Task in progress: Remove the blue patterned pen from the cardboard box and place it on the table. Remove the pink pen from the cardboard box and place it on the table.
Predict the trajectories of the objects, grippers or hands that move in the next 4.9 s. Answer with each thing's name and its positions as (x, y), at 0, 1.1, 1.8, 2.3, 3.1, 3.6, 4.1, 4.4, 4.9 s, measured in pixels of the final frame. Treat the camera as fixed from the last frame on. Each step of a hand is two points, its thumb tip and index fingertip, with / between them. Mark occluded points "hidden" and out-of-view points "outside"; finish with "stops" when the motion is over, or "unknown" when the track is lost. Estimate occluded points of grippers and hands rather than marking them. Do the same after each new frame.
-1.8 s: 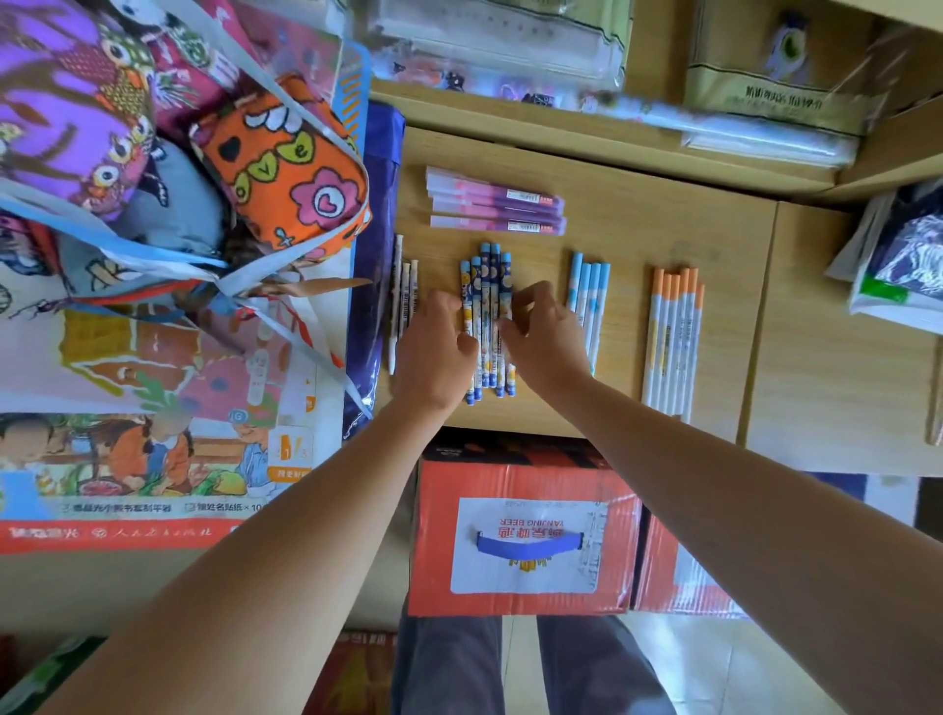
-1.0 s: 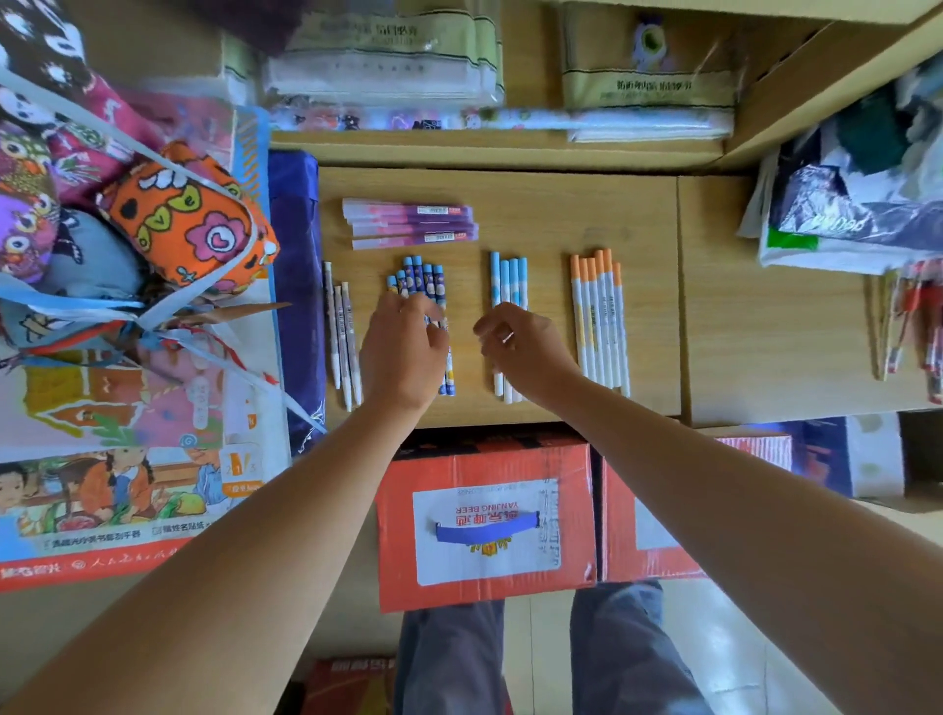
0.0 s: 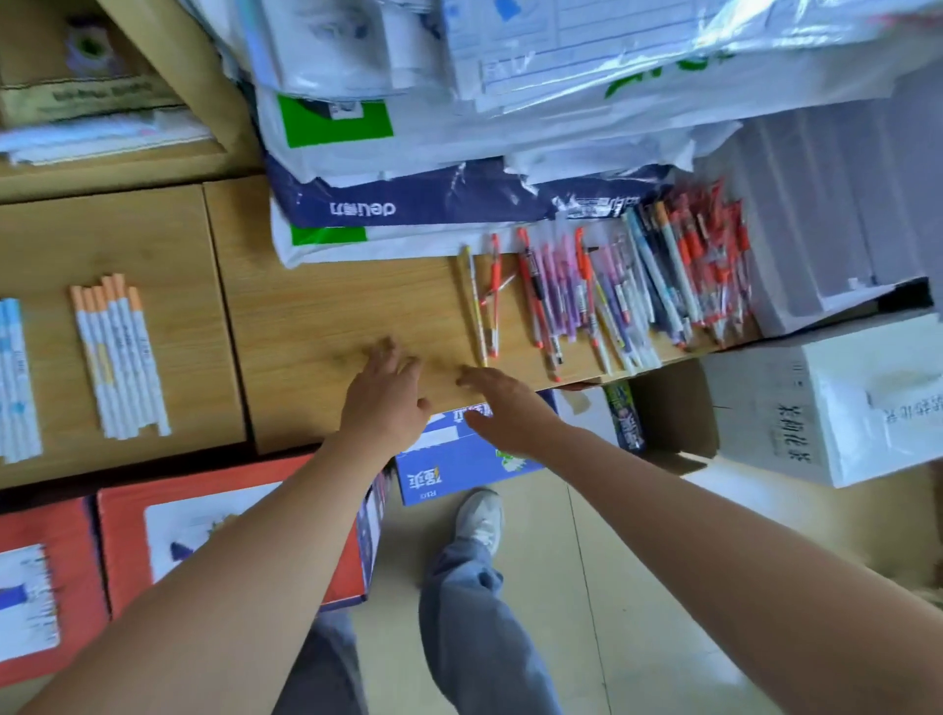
bunch of pink pens: (557, 280) (557, 280) (545, 277) (557, 288) (526, 293) (505, 303) (440, 317) (323, 351) (20, 466)
left hand: (424, 391)/(417, 348) (532, 326)/(541, 306) (511, 302)/(512, 289) (583, 268)/(552, 288) (525, 273)/(526, 289) (505, 283)/(506, 295) (432, 289)/(447, 300) (320, 318)/(334, 344) outside/(5, 419)
right hand: (467, 408)/(457, 377) (573, 310)/(584, 301) (520, 302)/(553, 308) (544, 327)/(551, 326) (568, 291)/(594, 277) (552, 295)/(560, 304) (452, 320)/(447, 325) (345, 396)/(349, 377) (88, 497)/(102, 488)

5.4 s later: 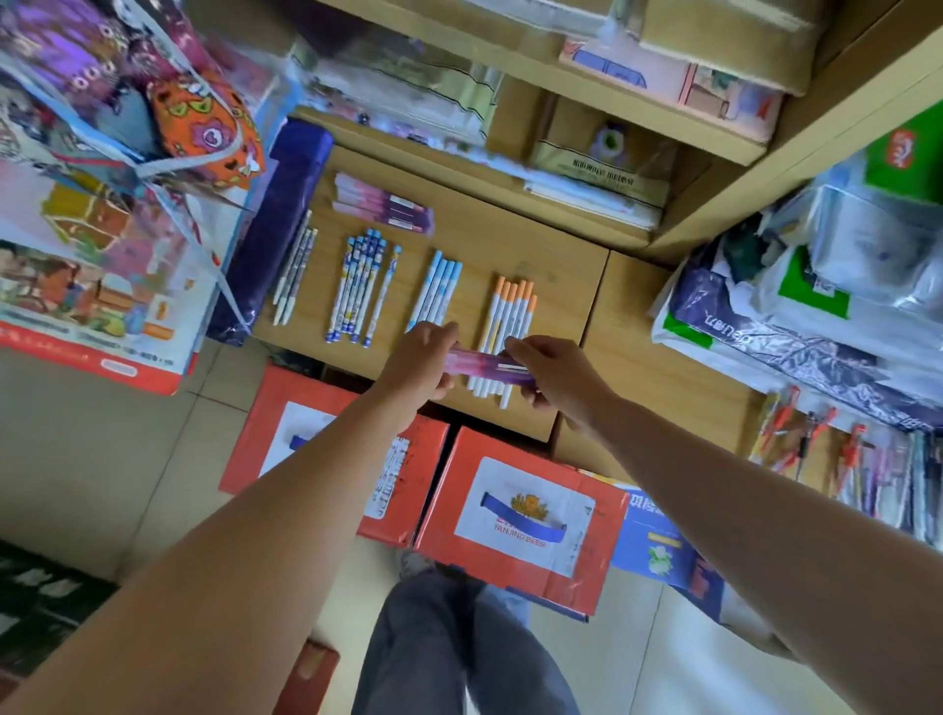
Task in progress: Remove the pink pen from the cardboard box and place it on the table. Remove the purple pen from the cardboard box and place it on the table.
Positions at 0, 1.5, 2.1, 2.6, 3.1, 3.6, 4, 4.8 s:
bunch of pink pens: (480, 366) (406, 195) (405, 209) (406, 218) (407, 217) (406, 215) (381, 198) (381, 198)
left hand: (452, 329)/(455, 343) (354, 178)/(372, 146) (355, 193)/(376, 166) (353, 228)/(382, 168) (364, 220)/(381, 172) (369, 202)/(378, 167) (417, 213)/(432, 201) (584, 431)/(604, 399)
right hand: (506, 339)/(499, 363) (423, 186)/(425, 182) (410, 197)/(412, 179) (409, 236)/(418, 191) (416, 223)/(424, 200) (419, 222)/(428, 197) (471, 240)/(465, 221) (623, 460)/(643, 423)

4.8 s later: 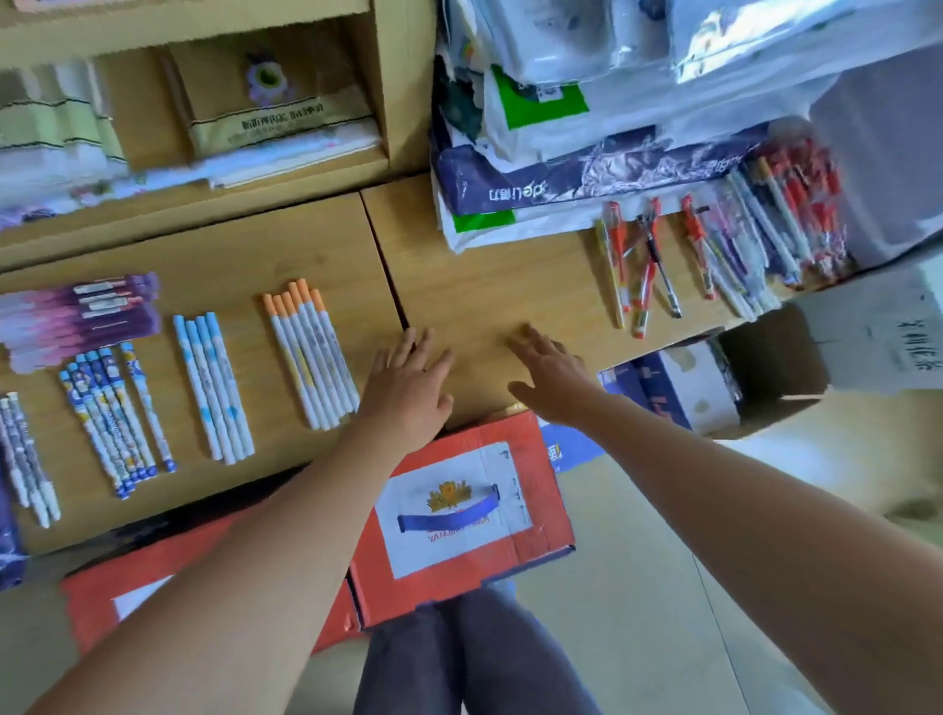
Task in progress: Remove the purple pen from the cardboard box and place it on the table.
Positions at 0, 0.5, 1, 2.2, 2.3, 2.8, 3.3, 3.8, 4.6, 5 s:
pink-purple pen: hidden hidden (724, 235) (690, 270) (686, 273) (683, 275) (677, 277) (679, 276) (693, 274) (681, 273)
purple-blue pen with clear cap: hidden hidden hidden hidden hidden (741, 229) (741, 229) (735, 230) (768, 236) (728, 272)
left hand: (451, 387)/(452, 341) (518, 354)/(513, 316) (633, 323)/(593, 294) (707, 220)/(720, 240) (706, 226)/(714, 244) (701, 238)/(711, 255) (698, 242)/(697, 262) (698, 243)/(699, 265) (708, 245)/(717, 258) (696, 250)/(711, 257)
right hand: (510, 383)/(507, 334) (597, 318)/(583, 310) (749, 269)/(742, 269) (766, 244)/(765, 233) (757, 259)/(758, 242) (762, 257)/(759, 250) (763, 246)/(755, 239) (746, 260)/(759, 261) (779, 268)/(778, 264) (750, 296)/(743, 300)

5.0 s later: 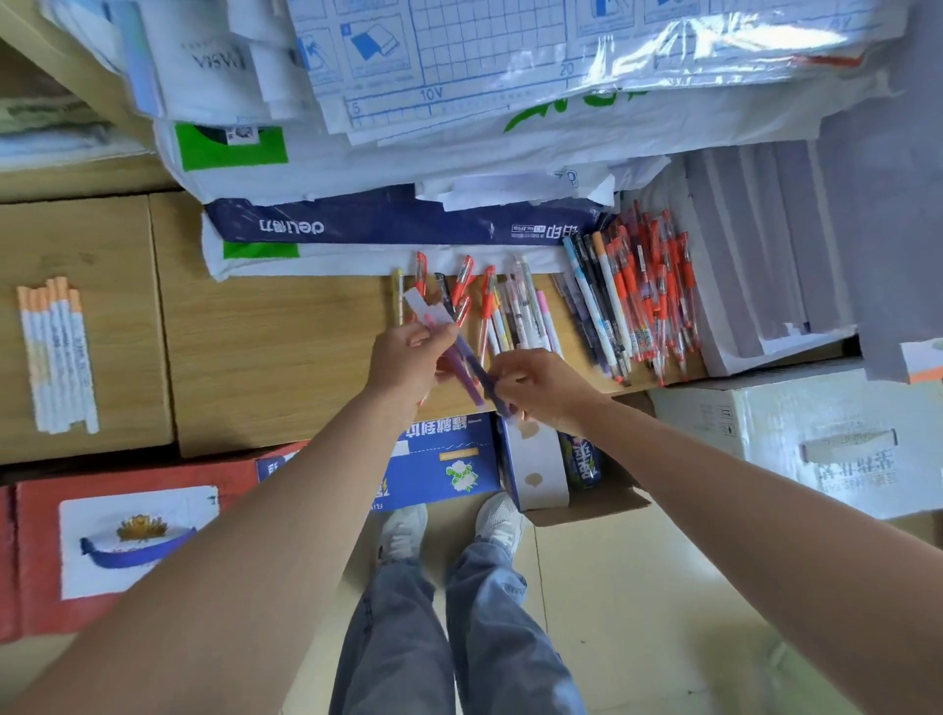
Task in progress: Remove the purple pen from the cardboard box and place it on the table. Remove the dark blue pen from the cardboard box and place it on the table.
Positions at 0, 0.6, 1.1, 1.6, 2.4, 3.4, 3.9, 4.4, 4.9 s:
pink-purple pen: (445, 348) (157, 370) (15, 355) outside outside outside outside hidden hidden
purple-blue pen with clear cap: (473, 361) (197, 374) (57, 357) outside outside (63, 264) (47, 262) stops
left hand: (453, 328)/(460, 340) (135, 353)/(147, 362) outside outside outside outside (153, 380)/(181, 345) (197, 386)/(221, 346) (384, 374)/(403, 340)
right hand: (502, 390)/(490, 393) (170, 400)/(170, 403) (10, 381)/(3, 386) outside outside (23, 266)/(21, 251) (244, 375)/(254, 337) (270, 373)/(274, 347) (510, 373)/(507, 359)

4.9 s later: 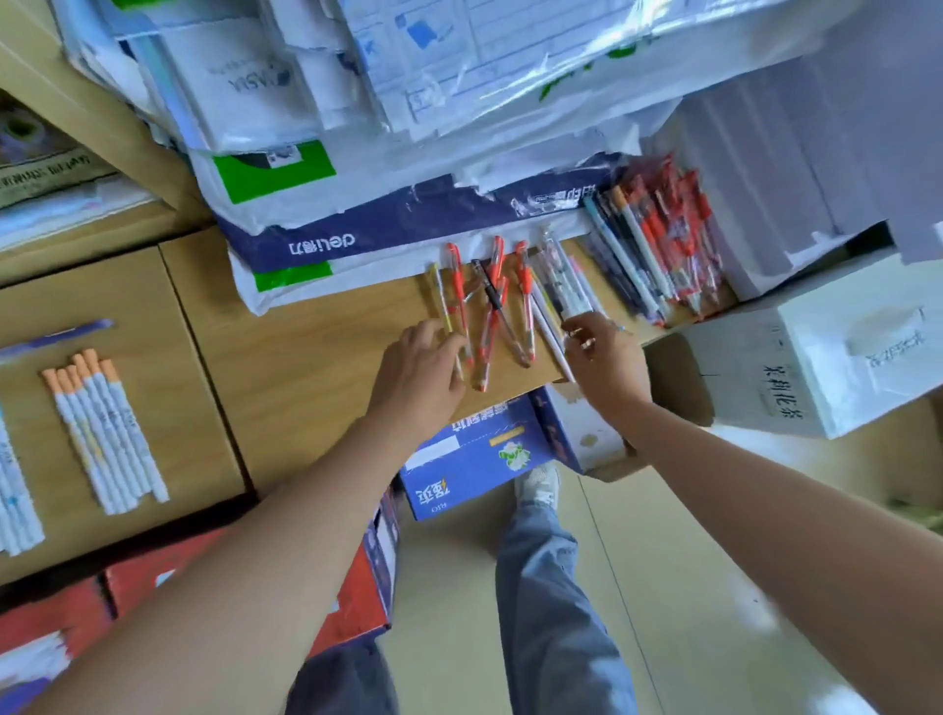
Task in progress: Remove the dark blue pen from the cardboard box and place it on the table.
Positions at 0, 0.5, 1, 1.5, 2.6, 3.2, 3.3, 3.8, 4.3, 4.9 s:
bunch of dark blue pens: (613, 273) (613, 273) (599, 277) (611, 297) (577, 307) (579, 294) (578, 295) (544, 305) (405, 367) (112, 469)
left hand: (456, 368)/(464, 331) (587, 337)/(601, 290) (570, 327)/(579, 301) (591, 254)/(594, 277) (562, 270)/(581, 285) (563, 257)/(570, 272) (561, 257)/(570, 273) (527, 270)/(536, 282) (360, 325)/(357, 333) (39, 458)/(67, 471)
right hand: (572, 339)/(563, 327) (635, 303)/(631, 276) (600, 297)/(621, 294) (608, 312)/(616, 317) (630, 285)/(642, 278) (598, 306)/(603, 312) (594, 306)/(595, 310) (540, 322)/(544, 329) (430, 385)/(433, 388) (130, 424)/(154, 454)

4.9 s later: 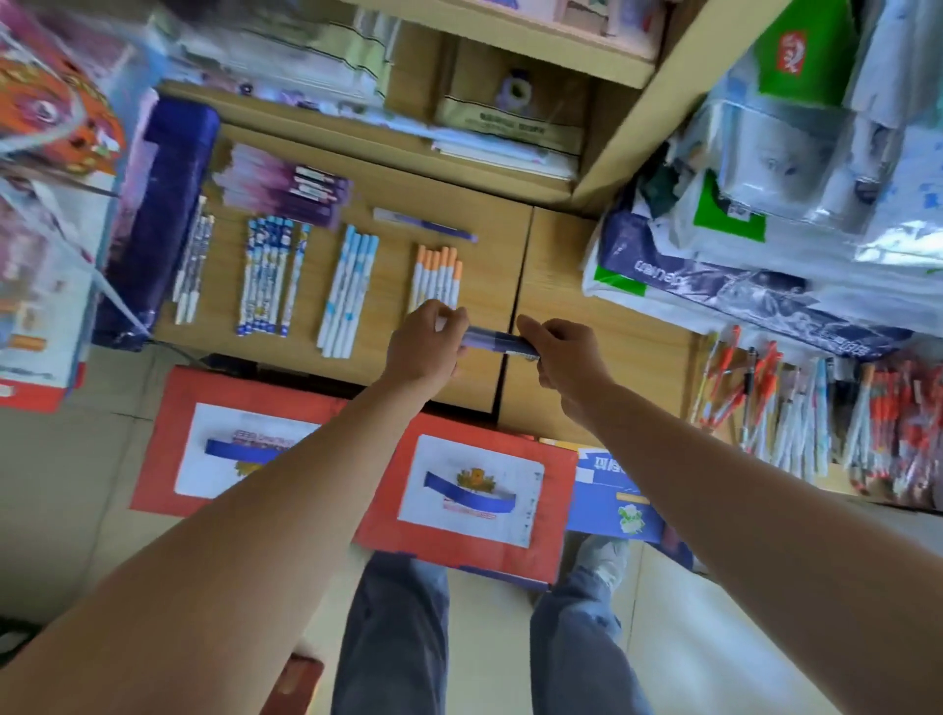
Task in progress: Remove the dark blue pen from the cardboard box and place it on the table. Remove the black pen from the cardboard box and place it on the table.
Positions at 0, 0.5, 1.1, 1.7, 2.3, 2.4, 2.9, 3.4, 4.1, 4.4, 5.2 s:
bunch of dark blue pens: (486, 341) (403, 298) (425, 191) (428, 218) (427, 211) (427, 211) (427, 211) hidden hidden hidden hidden
black pen: (826, 389) (826, 389) (826, 389) (826, 389) (826, 389) (826, 389) (826, 389) (826, 389) (831, 394) (837, 392) (794, 385)
left hand: (462, 306)/(461, 324) (369, 266)/(371, 289) (362, 211)/(368, 188) (397, 229)/(410, 194) (459, 244)/(479, 229) (481, 262)/(500, 250) (655, 385)/(672, 369) (749, 429)/(774, 385) (732, 403)/(738, 382) (756, 386)/(752, 381) (801, 390)/(772, 407)
right hand: (517, 319)/(529, 349) (443, 291)/(436, 297) (461, 190)/(458, 188) (453, 223)/(456, 213) (515, 258)/(508, 246) (534, 275)/(524, 269) (709, 399)/(696, 390) (834, 438)/(830, 421) (813, 424)/(820, 430) (829, 424)/(827, 424) (859, 420)/(860, 417)

